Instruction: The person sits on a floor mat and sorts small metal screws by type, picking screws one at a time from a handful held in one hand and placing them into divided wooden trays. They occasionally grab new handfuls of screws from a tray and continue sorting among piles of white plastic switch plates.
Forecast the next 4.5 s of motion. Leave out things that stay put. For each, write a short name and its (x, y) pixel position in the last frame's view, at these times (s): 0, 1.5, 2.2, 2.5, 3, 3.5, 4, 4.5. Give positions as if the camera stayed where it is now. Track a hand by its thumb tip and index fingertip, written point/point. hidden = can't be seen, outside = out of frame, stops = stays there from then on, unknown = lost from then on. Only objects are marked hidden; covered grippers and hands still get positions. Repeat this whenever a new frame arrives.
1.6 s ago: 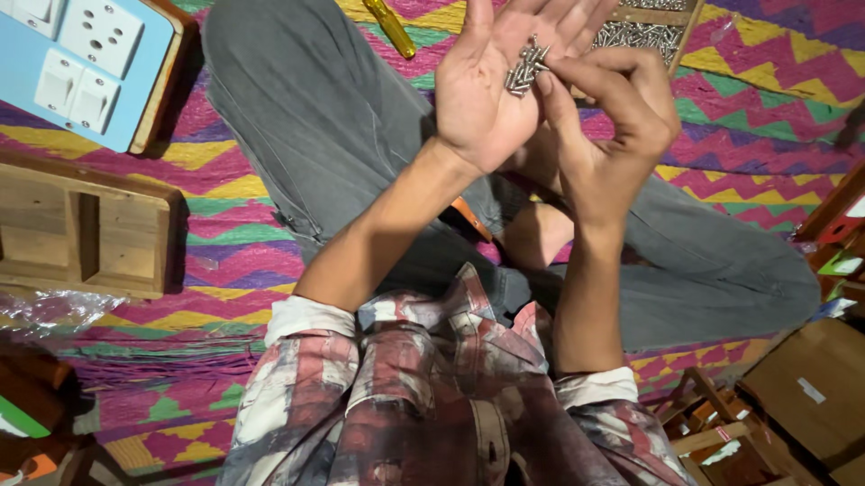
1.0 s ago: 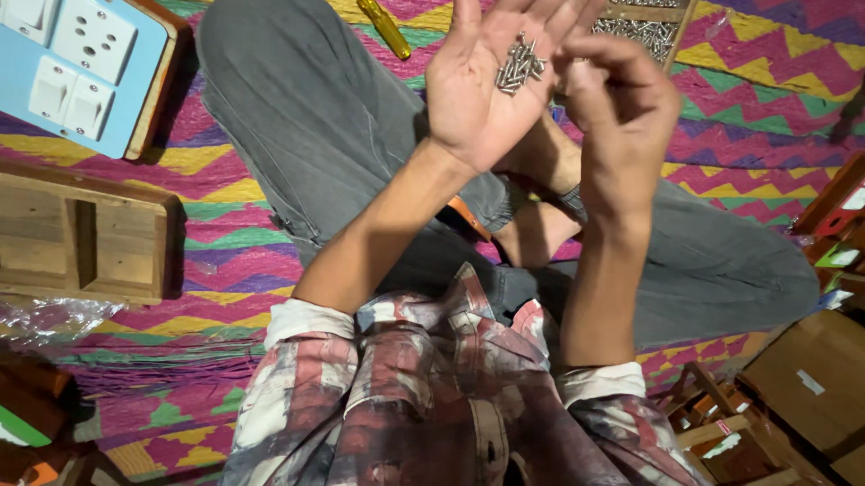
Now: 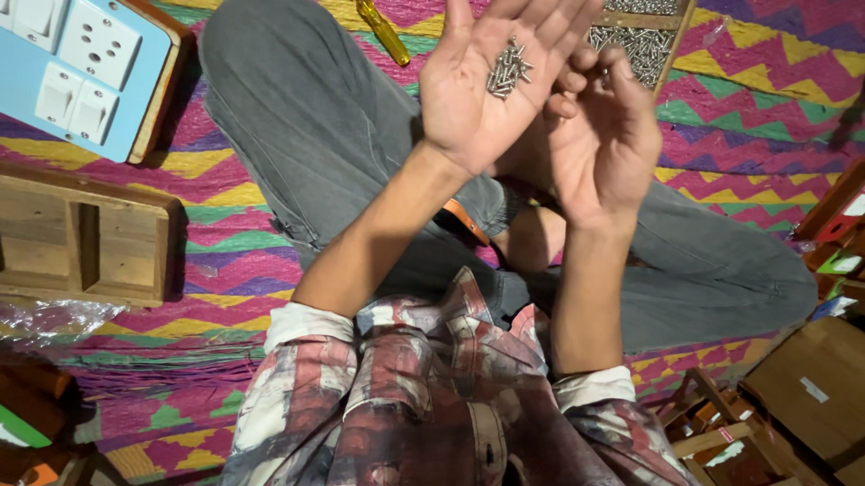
right hand: (628, 72)/(611, 57) (528, 61)/(545, 40) (616, 35)/(582, 40) (533, 36)/(552, 25) (546, 29)/(563, 32) (541, 38)/(555, 19) (645, 55)/(622, 53) (531, 72)/(543, 39)

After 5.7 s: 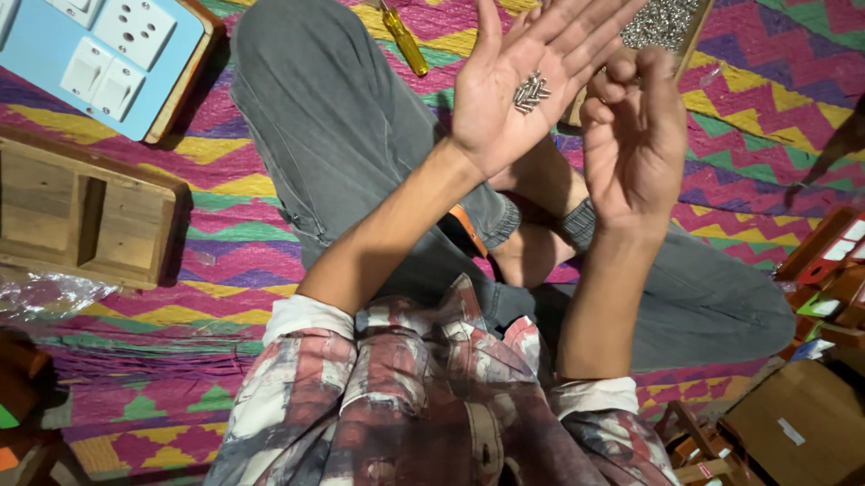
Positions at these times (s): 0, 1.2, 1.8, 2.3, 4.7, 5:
handful of small silver screws: (530, 93) (529, 91) (525, 89) (524, 80) hidden (530, 57)
left hand: outside (483, 11)/outside (480, 3)/outside (482, 3)/outside outside outside
right hand: (666, 65)/(640, 69) (630, 76)/(607, 92) (528, 117)/(543, 88) (536, 96)/(544, 81) outside outside

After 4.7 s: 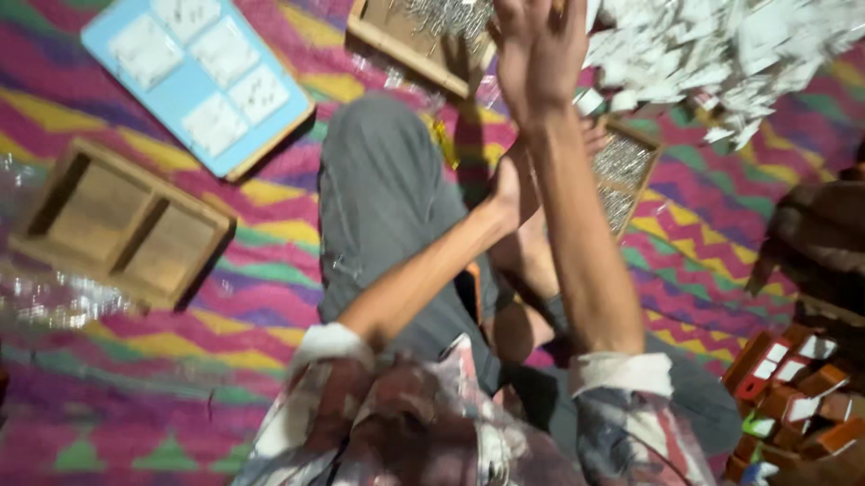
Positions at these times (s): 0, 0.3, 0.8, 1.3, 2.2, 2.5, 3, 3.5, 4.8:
left hand: (532, 117)/(593, 114) (509, 114)/(581, 114) (497, 119)/(583, 114) (496, 122)/(574, 119) (498, 122)/(574, 127) (498, 124)/(564, 127) (499, 120)/(564, 124) (499, 114)/(570, 118) (518, 118)/(550, 132)
right hand: outside (633, 118)/(604, 108) (558, 204)/(574, 187) (535, 185)/(548, 181) (528, 192)/(551, 174) (527, 184)/(539, 174) (528, 181)/(539, 175) (541, 183)/(544, 181) (541, 19)/(554, 28)

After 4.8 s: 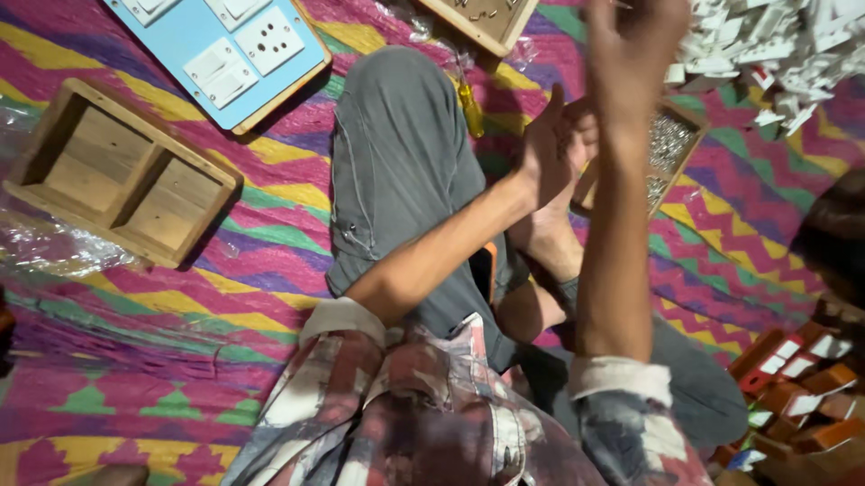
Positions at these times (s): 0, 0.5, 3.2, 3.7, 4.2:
left hand: (554, 82)/(591, 101) (521, 83)/(610, 78) (544, 76)/(609, 97) unknown
right hand: outside (567, 171)/(586, 151) (630, 279)/(625, 282) (574, 279)/(580, 278) (573, 272)/(577, 271)

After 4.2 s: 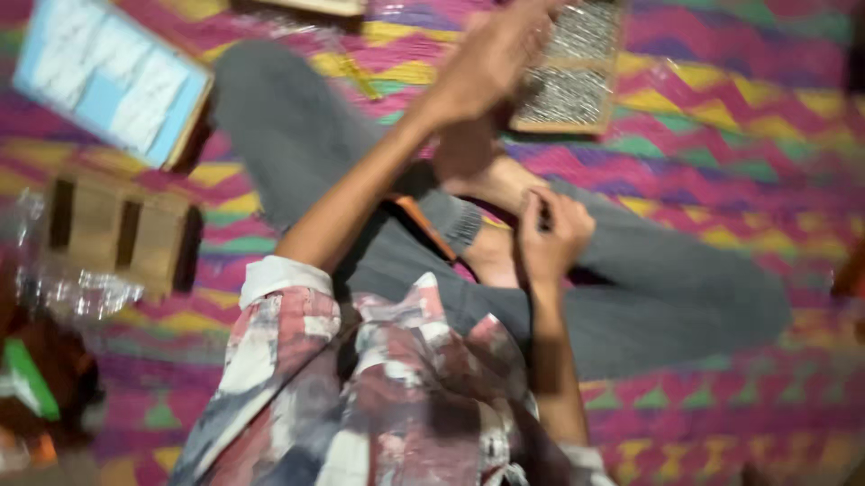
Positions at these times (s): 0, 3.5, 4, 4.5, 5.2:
left hand: (516, 42)/(519, 8) (259, 248)/(231, 215) (268, 250)/(241, 217) (267, 251)/(240, 218) (261, 246)/(226, 212)

